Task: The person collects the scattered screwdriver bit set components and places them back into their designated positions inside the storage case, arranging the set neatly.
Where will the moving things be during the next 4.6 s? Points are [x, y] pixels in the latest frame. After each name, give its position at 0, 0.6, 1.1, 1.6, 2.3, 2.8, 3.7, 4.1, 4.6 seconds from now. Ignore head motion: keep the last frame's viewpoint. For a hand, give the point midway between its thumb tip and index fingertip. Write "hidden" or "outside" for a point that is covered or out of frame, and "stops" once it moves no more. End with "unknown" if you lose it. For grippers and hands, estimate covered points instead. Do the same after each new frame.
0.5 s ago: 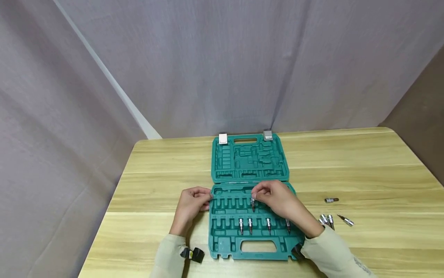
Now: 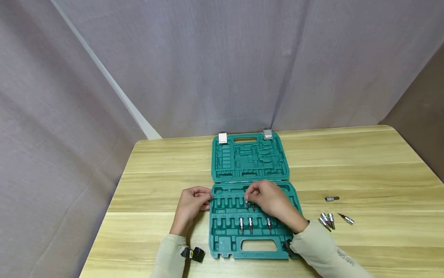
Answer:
chrome screwdriver bit socket: [332, 220] [332, 220] [332, 220] [332, 220] hidden hidden [333, 217] [330, 215] [331, 210]
right hand: [254, 196] [253, 198] [252, 197] [260, 192] [306, 193] [324, 204] [336, 212] [336, 213] [337, 206]

